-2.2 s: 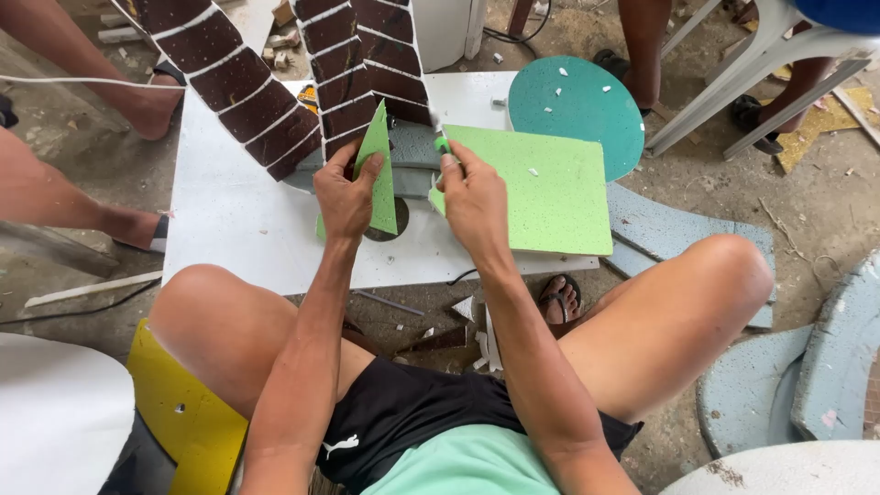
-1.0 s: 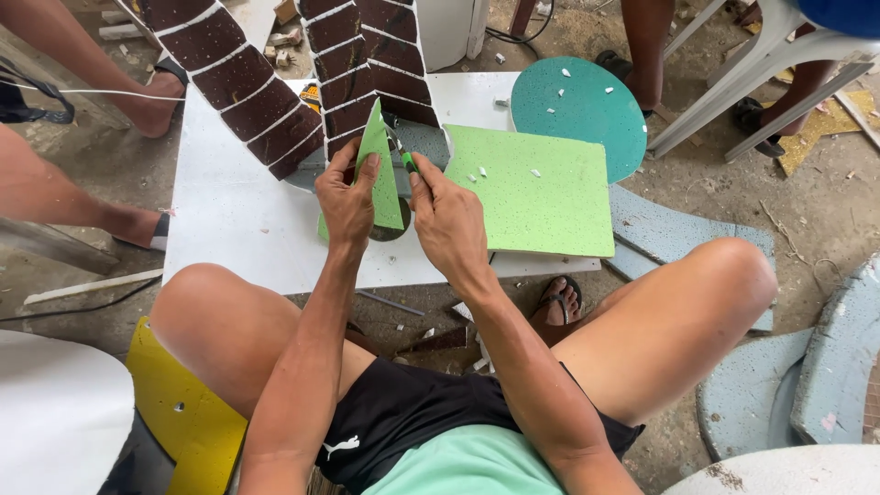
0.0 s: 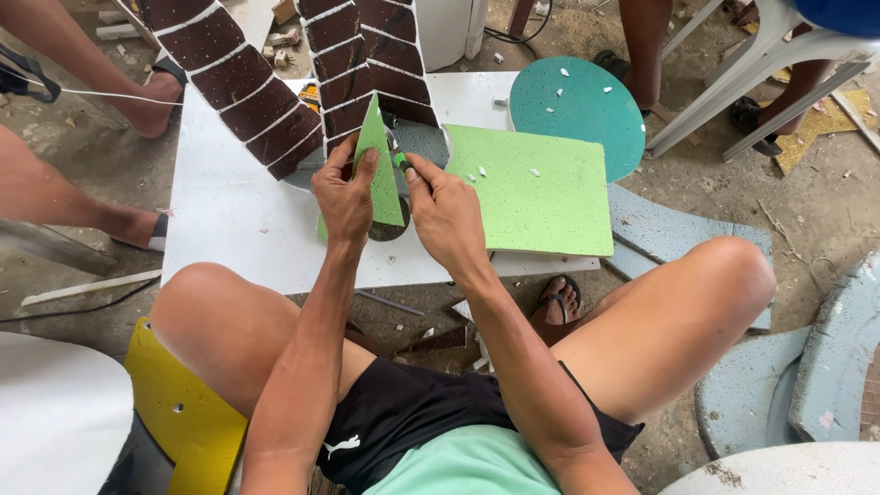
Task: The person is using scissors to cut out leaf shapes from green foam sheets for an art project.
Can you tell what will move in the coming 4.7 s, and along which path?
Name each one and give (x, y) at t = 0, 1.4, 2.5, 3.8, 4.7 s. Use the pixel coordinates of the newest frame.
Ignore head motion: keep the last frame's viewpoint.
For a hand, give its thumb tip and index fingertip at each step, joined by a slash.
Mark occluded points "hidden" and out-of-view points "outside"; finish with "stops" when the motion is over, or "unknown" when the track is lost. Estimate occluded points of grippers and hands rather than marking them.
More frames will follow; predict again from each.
light green foam leaf piece: (377, 159) (392, 176) (383, 148) (391, 147) (375, 140)
green-handled utility knife: (399, 157) (452, 124) (400, 160) (414, 159) (413, 180)
left hand: (376, 149)/(366, 130) (389, 163)/(384, 147) (388, 165)/(380, 144) (393, 163)/(383, 137) (389, 165)/(378, 151)
right hand: (415, 174)/(404, 159) (438, 134)/(456, 122) (408, 179)/(403, 162) (427, 164)/(417, 154) (424, 192)/(422, 178)

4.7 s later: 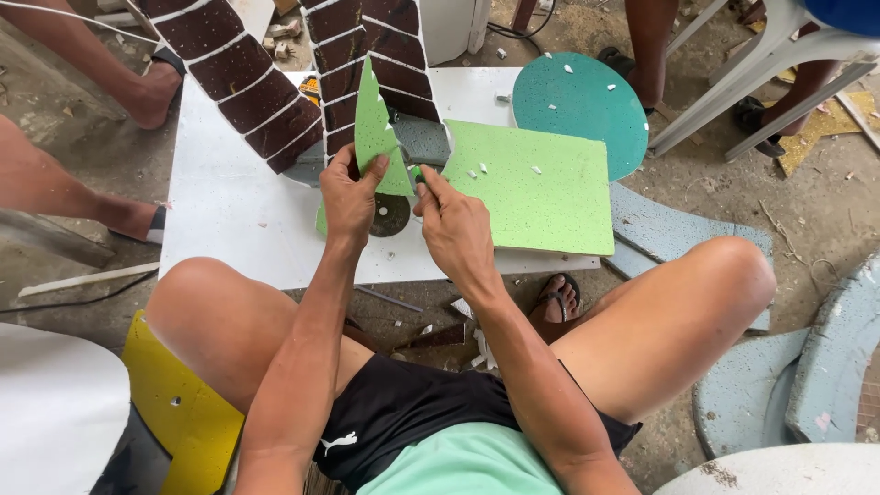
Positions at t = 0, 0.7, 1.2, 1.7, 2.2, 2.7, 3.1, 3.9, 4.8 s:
green-handled utility knife: (414, 173) (407, 163) (408, 172) (398, 163) (430, 166) (400, 152) (396, 142) hidden (392, 126)
right hand: (425, 186)/(422, 171) (416, 173)/(410, 160) (424, 190)/(413, 178) (412, 173)/(403, 162) (438, 179)/(435, 162) (415, 180)/(409, 148) (409, 195)/(407, 149) (406, 193)/(402, 154) (405, 157)/(404, 115)

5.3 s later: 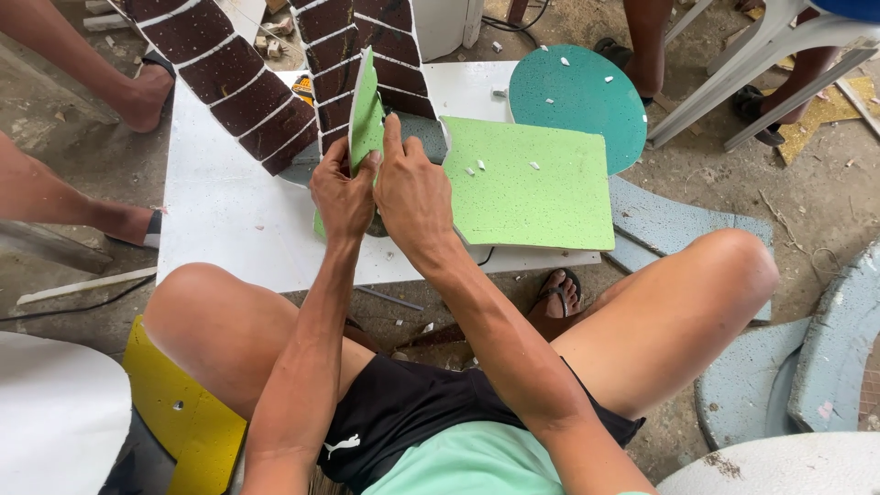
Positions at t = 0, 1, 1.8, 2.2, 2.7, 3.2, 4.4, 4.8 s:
light green foam leaf piece: (366, 117) (363, 120) (367, 116) (362, 119) (360, 122) (361, 122) (352, 124) (348, 124)
green-handled utility knife: (384, 120) hidden hidden (386, 121) (379, 119) (382, 125) (403, 133) (386, 172)
right hand: (393, 161)/(395, 116) (402, 134)/(399, 88) (384, 138)/(396, 82) (397, 156)/(399, 115) (393, 150)/(389, 110) (395, 163)/(389, 125) (416, 159)/(414, 128) (399, 203)/(396, 169)

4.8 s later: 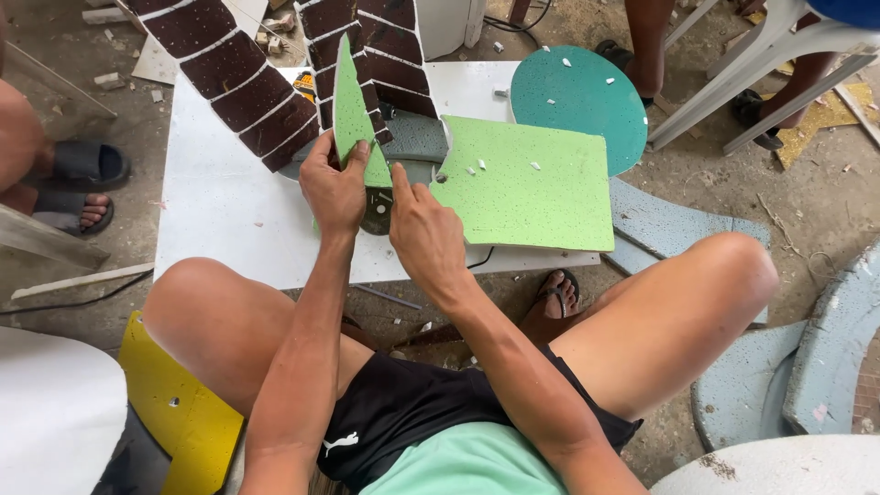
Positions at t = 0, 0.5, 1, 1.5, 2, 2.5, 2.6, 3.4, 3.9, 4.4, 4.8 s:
green-handled utility knife: (389, 165) (394, 176) (395, 188) (402, 187) (457, 168) (395, 164) (394, 165) (395, 173) (398, 183) (399, 199) (420, 234)
right hand: (402, 197)/(399, 163) (406, 198)/(403, 173) (408, 209)/(403, 186) (418, 203)/(410, 185) (461, 179)/(458, 161) (409, 195)/(404, 157) (409, 197)/(402, 158) (407, 209)/(403, 175) (411, 215)/(408, 181) (407, 234)/(404, 199) (429, 257)/(426, 231)

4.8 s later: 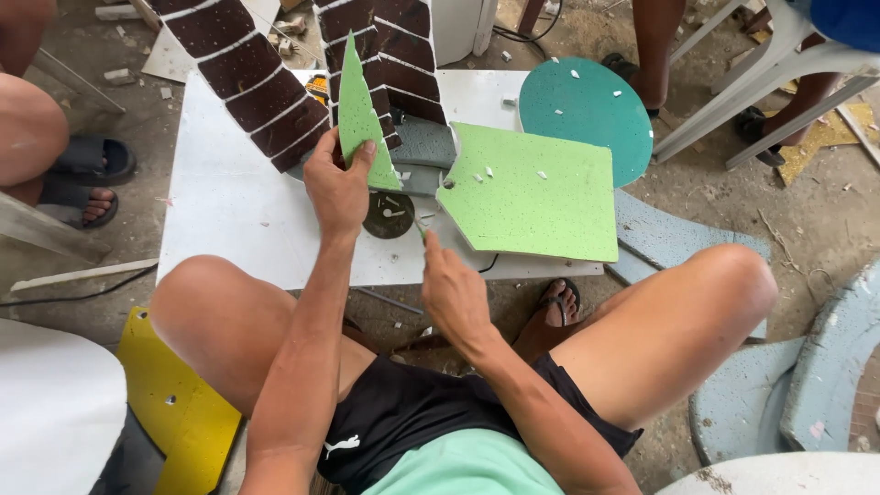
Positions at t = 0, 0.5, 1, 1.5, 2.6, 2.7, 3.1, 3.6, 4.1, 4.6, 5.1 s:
light green foam leaf piece: (359, 117) (426, 196) (421, 175) (412, 160) (412, 158) (413, 160) (420, 161) (408, 155) (419, 160) stops
green-handled utility knife: (424, 235) (509, 148) (491, 144) (443, 186) (441, 170) (437, 175) (437, 170) (454, 161) (431, 170) (446, 167) (431, 181)
left hand: (371, 143)/(356, 127) (414, 206)/(409, 165) (413, 186)/(412, 172) (397, 164)/(399, 152) (398, 161)/(399, 149) (399, 164)/(399, 152) (407, 170)/(407, 157) (397, 174)/(396, 151) (405, 177)/(405, 160) (394, 172)/(390, 157) (396, 173)/(395, 159)
right hand: (432, 258)/(430, 232) (496, 151)/(499, 143) (489, 156)/(488, 150) (457, 202)/(451, 186) (455, 184)/(447, 166) (449, 191)/(444, 174) (452, 184)/(447, 170) (468, 174)/(465, 160) (443, 181)/(432, 170) (462, 180)/(450, 164) (442, 194)/(436, 177)

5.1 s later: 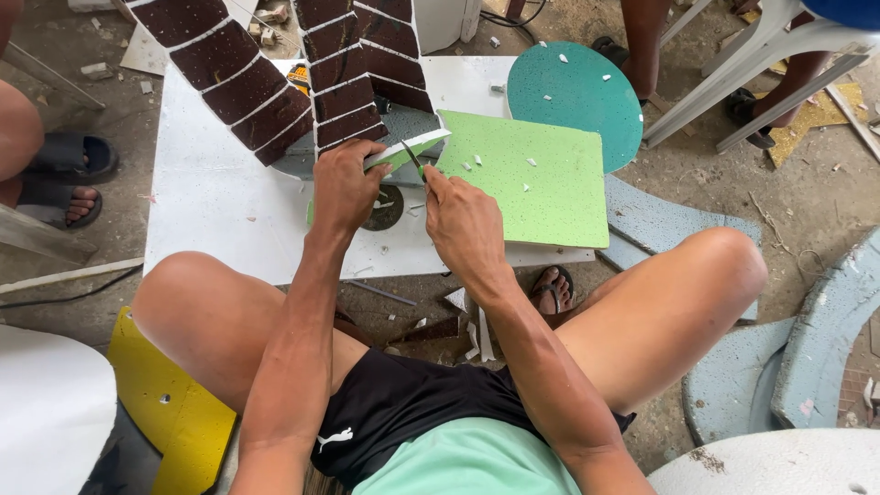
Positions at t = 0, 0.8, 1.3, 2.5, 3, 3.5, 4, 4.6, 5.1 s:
light green foam leaf piece: (404, 151) (410, 174) (406, 140) (408, 146) (405, 143) (420, 142) (408, 146) (403, 147) (416, 129)
green-handled utility knife: (422, 172) (481, 135) (431, 155) (418, 160) (445, 141) (415, 159) (421, 154) (447, 122) (474, 160)
left hand: (387, 165)/(385, 151) (412, 177)/(406, 159) (390, 157)/(384, 144) (393, 163)/(393, 150) (386, 164)/(377, 142) (400, 162)/(393, 148) (390, 159)/(377, 147) (383, 168)/(375, 151) (413, 163)/(396, 145)
right hand: (434, 185)/(427, 168) (464, 137)/(486, 122) (442, 168)/(438, 153) (432, 176)/(426, 159) (459, 154)/(456, 139) (427, 174)/(417, 159) (437, 171)/(430, 150) (461, 142)/(457, 125) (457, 164)/(451, 155)

